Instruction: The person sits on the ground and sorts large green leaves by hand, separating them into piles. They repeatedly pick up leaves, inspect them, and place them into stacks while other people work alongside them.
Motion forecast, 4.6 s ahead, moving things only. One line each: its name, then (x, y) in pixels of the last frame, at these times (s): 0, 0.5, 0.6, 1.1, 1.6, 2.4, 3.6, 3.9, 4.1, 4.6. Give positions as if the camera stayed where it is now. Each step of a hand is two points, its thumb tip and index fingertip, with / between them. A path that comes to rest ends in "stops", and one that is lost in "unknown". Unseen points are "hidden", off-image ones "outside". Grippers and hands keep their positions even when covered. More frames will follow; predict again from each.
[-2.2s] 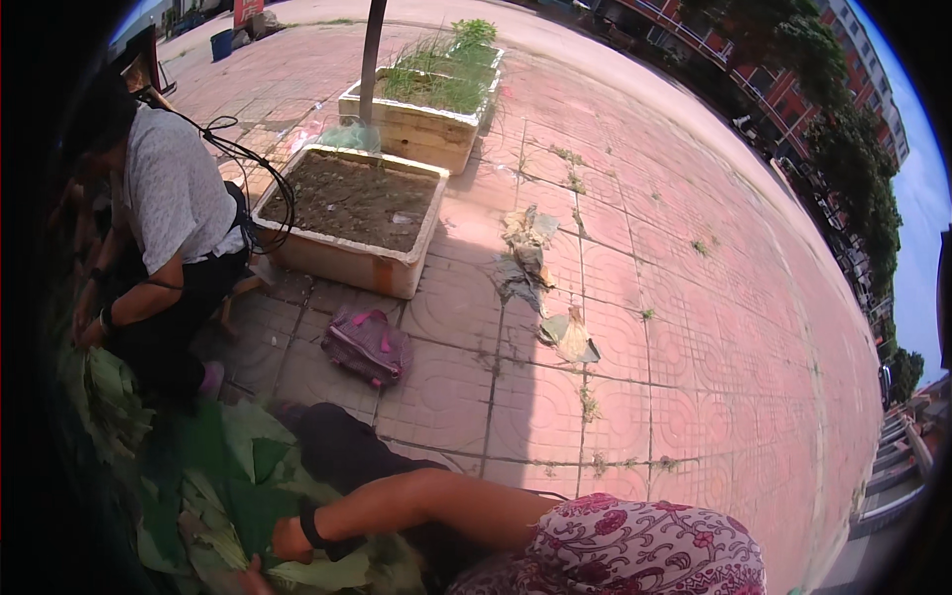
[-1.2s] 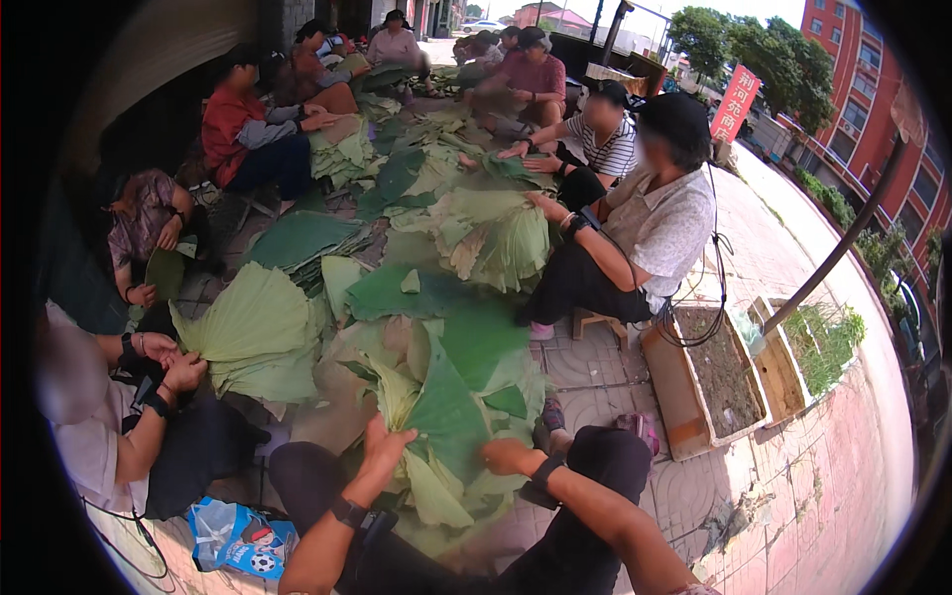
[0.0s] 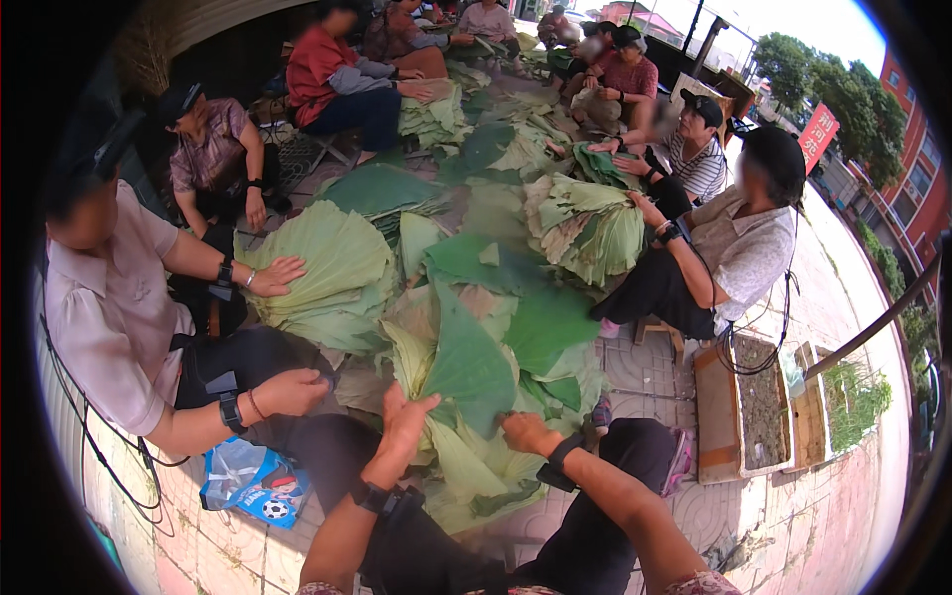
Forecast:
bunch of folded lotus leaves: (458, 364) (415, 351) (413, 351) (370, 262) (226, 215) stops
left hand: (435, 397)/(424, 375) (379, 381)/(370, 365) (373, 383)/(370, 371) (321, 373)/(289, 361) (400, 394)/(396, 384) (505, 394)/(502, 386) stops
right hand: (509, 431)/(503, 424) (513, 436)/(508, 430) (513, 436)/(509, 431) (519, 438)/(516, 436) (523, 440)/(520, 438) (522, 442)/(520, 440) (528, 448)/(526, 446) stops

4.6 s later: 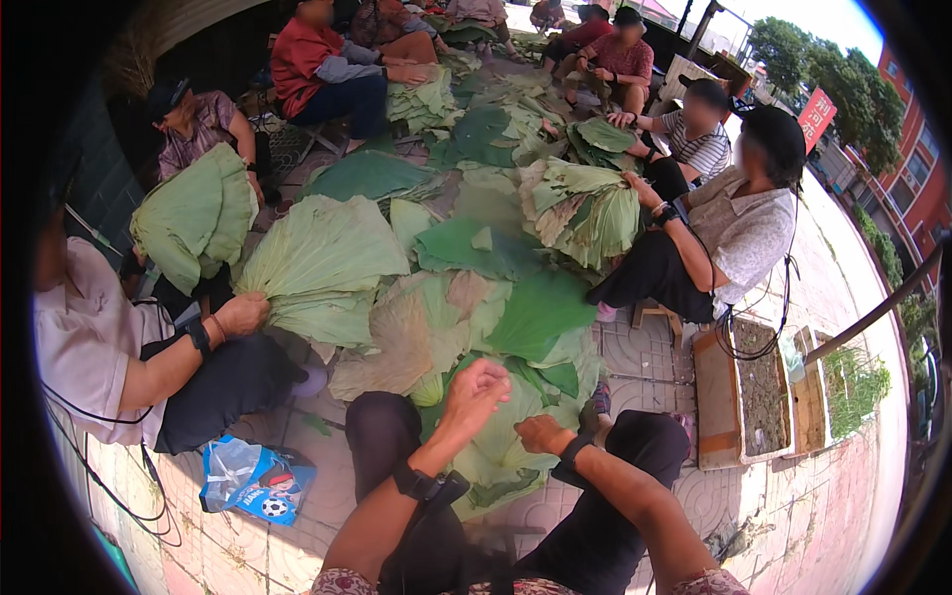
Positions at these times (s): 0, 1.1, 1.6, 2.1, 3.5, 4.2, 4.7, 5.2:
left hand: (506, 380)/(504, 374) (478, 375)/(478, 371) unknown

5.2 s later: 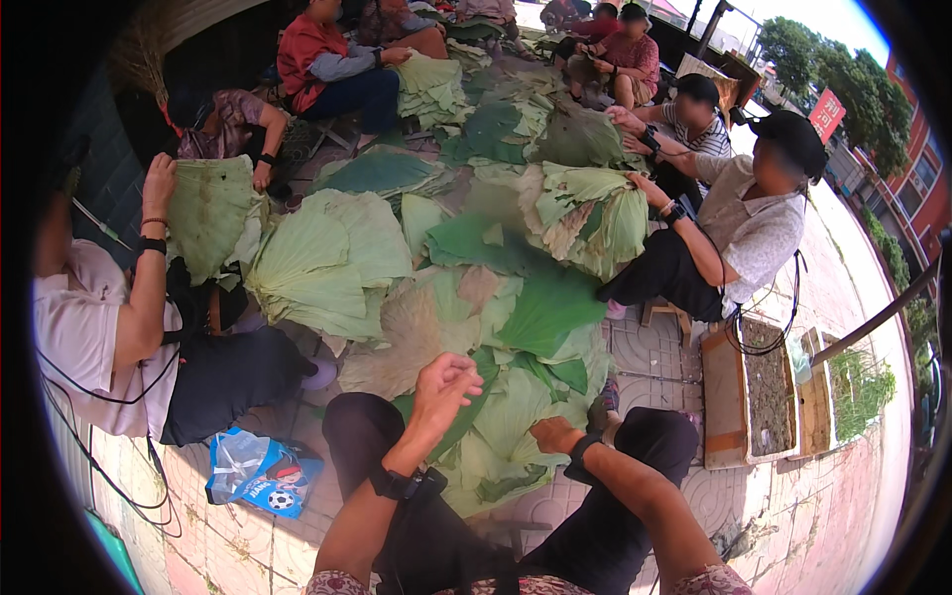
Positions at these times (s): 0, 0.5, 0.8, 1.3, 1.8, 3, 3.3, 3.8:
left hand: (472, 371)/(472, 366) (460, 375)/(460, 367) (459, 372)/(460, 365) (464, 367)/(462, 362) (474, 384)/(473, 377) (458, 330)/(461, 330) (454, 313)/(462, 317) (439, 310)/(447, 312)
right hand: (542, 440)/(539, 439) (542, 440)/(539, 439) (546, 440)/(543, 439) (551, 445)/(549, 441) (538, 437)/(535, 434) (540, 460)/(541, 452) (554, 461)/(555, 457) (502, 484)/(503, 474)

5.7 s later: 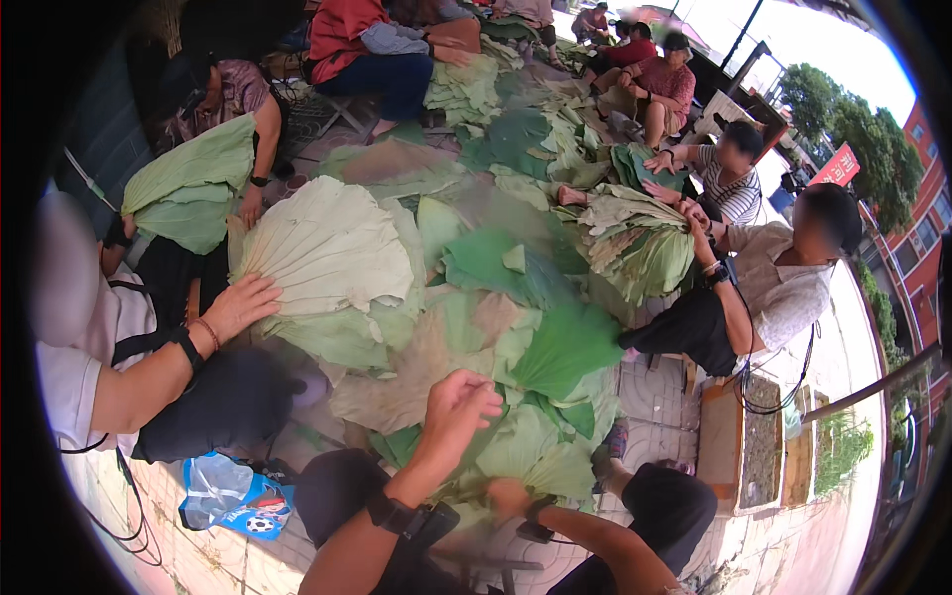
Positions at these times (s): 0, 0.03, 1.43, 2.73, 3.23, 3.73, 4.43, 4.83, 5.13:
large dark green lotus leaf with olive underside: (533, 454) (537, 450) (562, 355) (607, 404) (554, 474) (561, 423) (576, 433) (575, 406) (577, 393)
pale ragged lotus leaf: hidden hidden hidden hidden (543, 445) (555, 478) (531, 485) (552, 477) (565, 468)
left hand: (492, 386)/(492, 386) (491, 385)/(492, 384) (474, 364)/(474, 359) (540, 376)/(538, 381) (522, 412)/(530, 367) (525, 432)/(546, 410) (535, 438)/(557, 399) (545, 450)/(560, 432) (525, 439)/(526, 428)
right hand: (492, 500)/(487, 493) (494, 496)/(489, 489) (656, 378)/(635, 358) (654, 372)/(649, 335) (599, 422)/(581, 417) (602, 399)/(581, 361) (598, 406)/(595, 400) (589, 394)/(581, 389) (630, 369)/(624, 370)

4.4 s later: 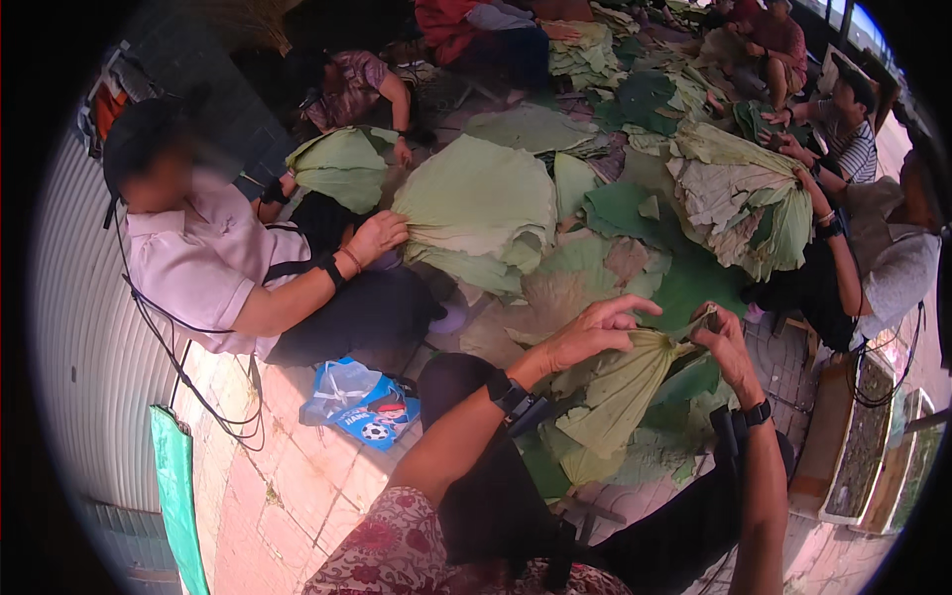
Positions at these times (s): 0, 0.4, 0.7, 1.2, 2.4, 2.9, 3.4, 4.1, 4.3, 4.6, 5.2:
large dark green lotus leaf with olive underside: (677, 364) (685, 343) (688, 331) (733, 321) (629, 351) (631, 343) (626, 364) (629, 369) (617, 373) (610, 376) (550, 340)
pale ragged lotus leaf: (617, 390) (641, 391) (656, 389) (600, 316) (549, 300) (549, 300) (549, 300) (549, 300) (549, 300) (549, 300) hidden
left hand: (629, 347)/(654, 315) (641, 367)/(656, 352) (626, 357)/(627, 345) (550, 290)/(542, 285) (648, 337)/(642, 314) (634, 329)/(629, 322) (636, 315)/(628, 316) (643, 315)/(624, 307) (624, 317)/(609, 312) (605, 306)/(605, 300) (522, 292)/(509, 279)
right hand: (697, 335)/(695, 329) (694, 328)/(687, 323) (734, 309)/(730, 310) (803, 307)/(795, 308) (658, 300)/(644, 316) (650, 310)/(636, 324) (660, 320)/(654, 337) (620, 336)/(632, 314) (606, 356)/(617, 319) (613, 361)/(625, 327) (636, 459)/(635, 446)

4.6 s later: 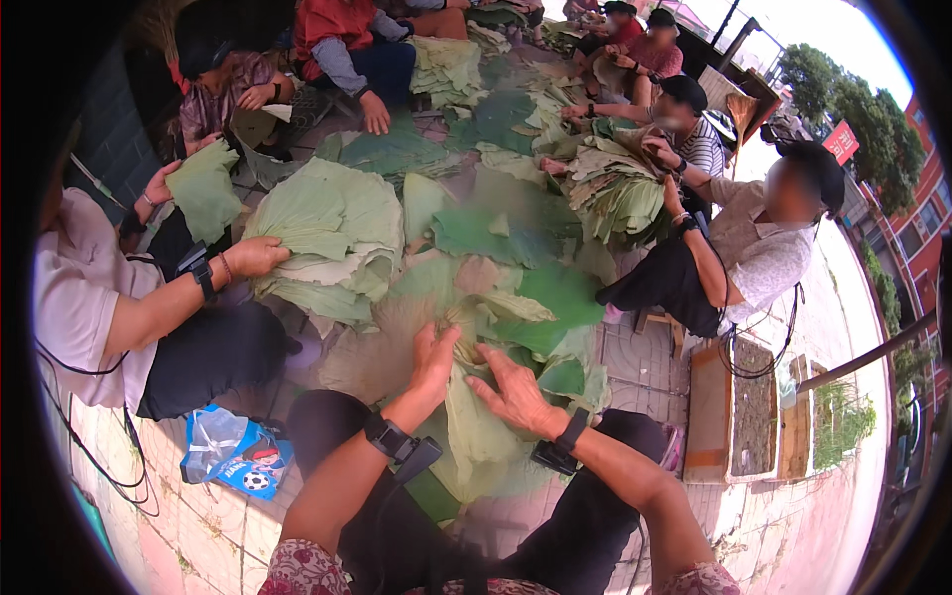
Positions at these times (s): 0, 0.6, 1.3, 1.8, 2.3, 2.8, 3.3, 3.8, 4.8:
large dark green lotus leaf with olive underside: (473, 394) (406, 366) (388, 383) (387, 391) (405, 385) (419, 359) (430, 363) (440, 347) (391, 297)
round green lotus leaf with pale underside: (479, 464) (479, 464) (453, 445) (466, 430) (535, 399) (535, 399) (532, 404) (588, 409) (580, 409)
left hand: (458, 326)/(457, 319) (372, 319)/(359, 307) (377, 324)/(353, 306) (384, 324)/(359, 305) (393, 324)/(372, 305) (405, 330)/(390, 315) (420, 331)/(401, 311) (386, 287)/(377, 268) (314, 287)/(295, 273)
right hand: (473, 379)/(480, 344) (518, 468)/(514, 456) (496, 443)/(486, 420) (521, 398)/(525, 384) (559, 455)/(555, 425) (558, 457)/(553, 429) (566, 424)/(569, 409) (609, 380)/(600, 389) (606, 381)/(592, 403)

